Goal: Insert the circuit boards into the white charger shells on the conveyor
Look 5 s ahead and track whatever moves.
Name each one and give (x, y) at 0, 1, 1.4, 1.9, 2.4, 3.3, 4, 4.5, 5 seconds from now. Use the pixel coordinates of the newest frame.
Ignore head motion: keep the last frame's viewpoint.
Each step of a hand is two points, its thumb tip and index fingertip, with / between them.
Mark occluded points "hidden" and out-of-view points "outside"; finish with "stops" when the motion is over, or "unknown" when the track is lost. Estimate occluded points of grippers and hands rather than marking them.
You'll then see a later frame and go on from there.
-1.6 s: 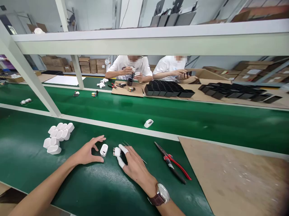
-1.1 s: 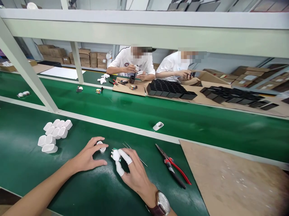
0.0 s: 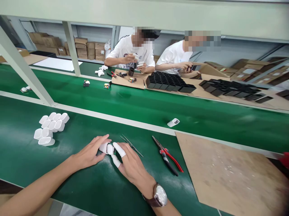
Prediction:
white charger shell: (104, 148) (108, 151) (108, 151) (109, 151) (108, 148) (106, 148) (112, 149) (117, 152) (125, 135)
metal tweezers: (132, 146) (132, 146) (132, 146) (132, 146) (125, 139) (113, 147) (124, 137) (140, 140) (140, 140)
left hand: (103, 152)/(109, 135) (104, 157)/(110, 139) (106, 155)/(106, 146) (107, 155)/(106, 146) (104, 153)/(109, 153) (105, 152)/(105, 141) (106, 153)/(110, 146) (107, 144)/(108, 146) unknown
right hand: (116, 154)/(112, 142) (111, 156)/(108, 148) (111, 156)/(104, 149) (117, 153)/(109, 150) (128, 144)/(124, 137) (117, 151)/(116, 155) (129, 141)/(127, 138) (109, 154)/(112, 141) (108, 147)/(111, 143)

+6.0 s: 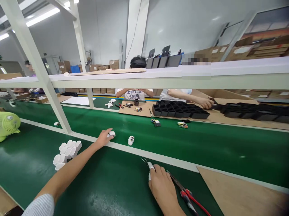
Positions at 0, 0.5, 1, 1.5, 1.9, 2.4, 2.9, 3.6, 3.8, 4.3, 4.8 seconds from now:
white charger shell: (61, 166) (61, 166) (61, 166) (74, 169) (106, 169) (108, 173) (107, 173) (109, 174) (110, 173) (114, 151) (117, 139)
circuit board with white cap: (112, 134) (121, 157) (123, 169) (125, 171) (124, 174) (114, 177) (114, 178) (115, 183) (117, 183) hidden hidden
circuit board with white cap: (108, 136) (115, 157) stops
circuit board with white cap: (56, 124) (56, 124) (56, 124) (56, 124) (56, 124) (56, 124) (56, 124) (56, 124) (56, 124) (56, 124) (98, 132)
left hand: (112, 138)/(113, 131) (102, 177)/(114, 176) (60, 178)/(65, 168) (73, 173)/(74, 171) (112, 179)/(109, 167) (111, 183)/(114, 165) (111, 185)/(115, 166) (111, 190)/(116, 181) (113, 187)/(116, 188) (115, 154)/(115, 154) (101, 133)/(101, 128)
right hand: (153, 174)/(145, 165) (131, 172)/(127, 160) (123, 172)/(125, 160) (126, 176)/(123, 169) (129, 180)/(126, 164) (122, 186)/(116, 174) (121, 189)/(115, 180) (121, 187)/(116, 175) (127, 181)/(122, 170) (126, 177)/(122, 169) (123, 172)/(124, 160)

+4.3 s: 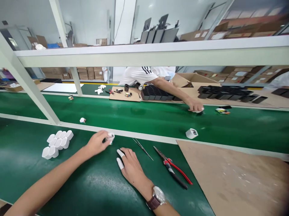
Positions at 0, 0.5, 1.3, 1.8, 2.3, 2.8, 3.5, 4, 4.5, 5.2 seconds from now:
white charger shell: (110, 137) (113, 124) stops
white charger shell: (54, 151) (54, 151) (52, 153) (47, 155) (103, 157) (101, 163) (104, 166) (106, 168) stops
circuit board with white cap: (109, 141) (109, 141) (109, 144) (109, 145) (113, 156) (116, 157) (109, 168) stops
circuit board with white cap: (83, 121) (90, 120) (97, 139) stops
left hand: (109, 139)/(109, 139) (93, 120)/(93, 115) (58, 152)/(54, 149) (56, 156)/(52, 157) (107, 167)/(106, 151) (105, 174)/(105, 148) (110, 172)/(110, 159) (112, 174)/(111, 161) (114, 175)/(112, 162) (113, 175)/(113, 168)
right hand: (121, 158)/(117, 151) (117, 153)/(117, 143) (113, 150)/(108, 145) (110, 150)/(108, 141) (116, 162)/(113, 151) (120, 161)/(117, 152) (115, 173)/(111, 159) (115, 174)/(109, 160) (114, 174)/(109, 160) (107, 177)/(103, 170)

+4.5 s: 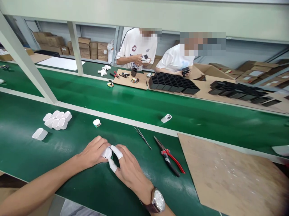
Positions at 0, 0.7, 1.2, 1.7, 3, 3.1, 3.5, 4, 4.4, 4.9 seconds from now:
white charger shell: (106, 153) (105, 153) (106, 148) (105, 149) (102, 151) (102, 151) (103, 152) (109, 146) (99, 100) (119, 108)
circuit board with white cap: (97, 123) (97, 123) (97, 123) (97, 123) (97, 123) (97, 123) (97, 123) (97, 123) (97, 123) (104, 140)
metal tweezers: (143, 137) (143, 137) (136, 133) (118, 147) (117, 148) (117, 148) (131, 138) (136, 141) stops
left hand: (112, 158)/(111, 147) (111, 159)/(112, 152) (105, 152)/(107, 154) (105, 152)/(105, 142) (106, 153)/(107, 143) (106, 153)/(109, 147) (105, 153)/(109, 149) (104, 139)/(103, 141) (101, 103)/(99, 102) (102, 145)/(109, 130)
right hand: (113, 158)/(110, 146) (106, 160)/(103, 154) (142, 141)/(138, 137) (126, 151)/(120, 150) (124, 151)/(119, 154) (126, 152)/(120, 154) (139, 141)/(134, 139) (116, 149)/(112, 145) (118, 150)/(112, 146) (114, 149)/(110, 139)

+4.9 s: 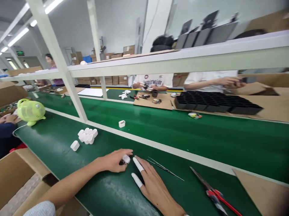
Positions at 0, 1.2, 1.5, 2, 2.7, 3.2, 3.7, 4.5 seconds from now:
white charger shell: (75, 146) (120, 157) (123, 158) (123, 159) (126, 161) (124, 161) (123, 160) (126, 153)
circuit board with white cap: (126, 159) (129, 169) (131, 165) (129, 166) (129, 167) (129, 168) (129, 168) hidden
left hand: (124, 165)/(131, 149) (124, 174)/(126, 149) (123, 166)/(124, 148) (125, 169)/(129, 153) (127, 173)/(128, 156) (125, 173)/(128, 156) (126, 173)/(128, 156) (123, 156)/(122, 157)
right hand: (136, 172)/(132, 159) (135, 174)/(129, 162) (137, 171)/(134, 160) (136, 174)/(131, 162) (129, 174)/(126, 166) (130, 175)/(123, 168) (130, 173)/(125, 167) (145, 166)/(141, 159)

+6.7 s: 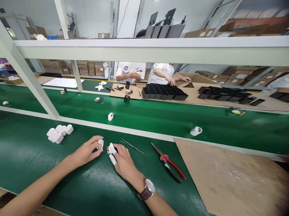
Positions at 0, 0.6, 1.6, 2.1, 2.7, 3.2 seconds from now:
white charger shell: (100, 144) (102, 146) (104, 153) (104, 154) (107, 155) (106, 158)
circuit board with white cap: (111, 149) (109, 149) (103, 149) (103, 150) (101, 149) (100, 159)
left hand: (100, 150)/(99, 150) (103, 156)/(102, 138) (104, 158)/(107, 143) (105, 158)/(109, 145) (106, 162)/(109, 146) (107, 164)/(109, 146)
right hand: (114, 155)/(109, 147) (116, 157)/(111, 146) (115, 159)/(111, 149) (115, 161)/(110, 153) (110, 163)/(106, 155) (111, 162)/(107, 154)

